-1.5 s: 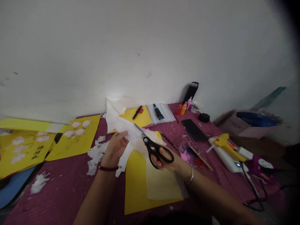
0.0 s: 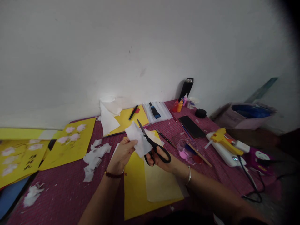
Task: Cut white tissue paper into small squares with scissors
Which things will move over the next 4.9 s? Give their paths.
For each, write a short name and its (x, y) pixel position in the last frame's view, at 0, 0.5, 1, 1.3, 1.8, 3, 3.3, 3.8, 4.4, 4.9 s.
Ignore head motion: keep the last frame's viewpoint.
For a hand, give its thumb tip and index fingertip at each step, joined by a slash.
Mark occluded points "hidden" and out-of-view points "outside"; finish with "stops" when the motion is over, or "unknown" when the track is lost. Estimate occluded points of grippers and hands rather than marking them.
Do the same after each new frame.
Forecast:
black-handled scissors: (151, 142) (151, 140) (148, 145) (148, 145) (147, 147) (178, 162) (181, 169) (190, 178) stops
white tissue paper piece: (138, 138) (138, 139) (128, 135) (128, 136) (128, 137) (133, 173) (135, 187) (145, 221) (140, 162) (137, 165)
left hand: (139, 141)/(140, 138) (140, 144)/(142, 139) (128, 138)/(128, 133) stops
right hand: (158, 147)/(148, 151) (160, 144)/(149, 145) (158, 150)/(149, 153) (157, 150)/(147, 152) (158, 152)/(148, 155) (187, 173)/(181, 161) (190, 181)/(185, 169) (157, 214)/(156, 204) (149, 165)/(149, 158) (149, 175)/(146, 149)

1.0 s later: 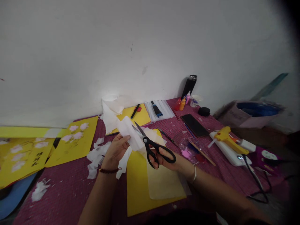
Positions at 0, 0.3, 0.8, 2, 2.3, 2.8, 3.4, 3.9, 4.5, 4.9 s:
black-handled scissors: (150, 144) (150, 144) (149, 146) (181, 161) (183, 167) (194, 177) stops
white tissue paper piece: (130, 133) (131, 134) (130, 135) (135, 171) (137, 185) (148, 219) (143, 161) (140, 163) stops
right hand: (161, 149)/(151, 151) (159, 149)/(149, 150) (160, 151)/(151, 153) (190, 172)/(184, 160) (193, 180)/(188, 168) (160, 213)/(159, 203) (151, 163)/(152, 157) (151, 173)/(149, 148) (152, 172)/(149, 151) (151, 179)/(147, 152)

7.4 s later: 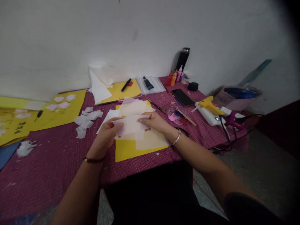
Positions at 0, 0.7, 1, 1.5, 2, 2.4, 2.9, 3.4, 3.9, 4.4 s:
black-handled scissors: (175, 129) (175, 129) (175, 129) (175, 129) (175, 129) (175, 129) (175, 129) (168, 132) (165, 129) (128, 164)
white tissue paper piece: (131, 122) (131, 128) (131, 128) (127, 123) (123, 122) (124, 126) (124, 126) (97, 119) (95, 119) (94, 118)
left hand: (125, 125)/(125, 122) (116, 131)/(116, 134) (115, 130)/(116, 134) (115, 123)/(110, 117) (115, 118)/(123, 118) (125, 123)/(125, 124) (128, 128)/(126, 130) (108, 122)/(102, 123) (103, 121)/(98, 121) (100, 121)/(96, 121)
right hand: (137, 121)/(139, 122) (144, 123)/(143, 124) (145, 124)/(143, 124) (144, 126)/(141, 126) (137, 130)/(133, 130) (138, 133)/(134, 134) (137, 133)/(134, 135) (173, 132)/(168, 127) (177, 135)/(168, 123) (165, 157)/(145, 146)

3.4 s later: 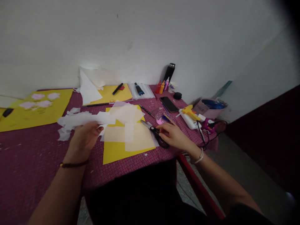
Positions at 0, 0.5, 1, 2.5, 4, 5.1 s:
black-handled scissors: (155, 132) (153, 130) (126, 151) (126, 145) (126, 139) (98, 113)
white tissue paper piece: (87, 119) (83, 120) (81, 119) (107, 124) (117, 126) (69, 119)
left hand: (98, 123)/(91, 123) (93, 122)/(87, 121) (89, 122)/(85, 122) (108, 126)/(107, 116) (125, 140)/(128, 131) (74, 125)/(79, 123)
right hand: (159, 134)/(155, 130) (163, 137)/(155, 126) (152, 153)/(135, 146) (141, 147)/(126, 150) (137, 141)/(128, 143) (107, 126)/(103, 123)

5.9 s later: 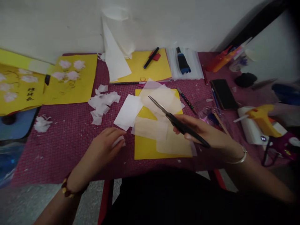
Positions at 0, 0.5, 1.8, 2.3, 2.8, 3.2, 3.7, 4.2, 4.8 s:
black-handled scissors: (177, 122) (183, 131) (186, 127) (186, 127) (186, 127) (186, 127) (186, 127) (182, 130) (192, 143)
white tissue paper piece: (150, 129) (151, 127) (159, 124) (161, 129) (161, 126) (156, 124) (152, 125) (138, 115) (132, 115)
left hand: (124, 139)/(127, 135) (151, 136)/(153, 139) (151, 125)/(149, 123) (147, 127)/(143, 131) (148, 127)/(144, 119) (149, 119)/(152, 128) (153, 123)/(149, 131) (141, 116)/(136, 110) (134, 112)/(135, 106)
right hand: (181, 137)/(169, 119) (187, 143)/(185, 127) (172, 122)/(168, 122) (178, 126)/(178, 130) (180, 128)/(178, 131) (171, 130)/(166, 132) (166, 133)/(162, 135) (192, 145)/(187, 133) (200, 167)/(180, 136)

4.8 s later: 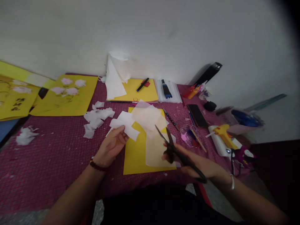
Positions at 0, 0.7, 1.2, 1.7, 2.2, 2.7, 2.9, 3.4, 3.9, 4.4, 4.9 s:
black-handled scissors: (173, 152) (161, 149) (160, 148) (158, 149) (158, 149) (155, 146) (154, 147) (152, 147) (151, 144) (173, 136) (171, 143)
white tissue paper piece: (125, 129) (132, 132) (130, 132) (129, 132) (130, 133) (138, 141) (138, 142) (138, 144) (138, 142) (90, 141) (69, 162)
left hand: (127, 126)/(128, 121) (132, 131)/(132, 124) (129, 131)/(128, 122) (129, 131)/(128, 122) (131, 133)/(129, 126) (137, 139)/(138, 132) (138, 142)/(139, 135) (138, 142)/(140, 134) (143, 148)/(146, 144) (89, 144)/(86, 140) (68, 154)/(66, 145)
right hand: (180, 173)/(165, 147) (170, 159)/(160, 158) (171, 152)/(154, 154) (169, 153)/(152, 159) (169, 154)/(151, 158) (166, 150)/(149, 159) (163, 152)/(147, 160) (163, 152)/(148, 159) (162, 148)/(149, 155) (179, 145)/(167, 139) (174, 155)/(166, 146)

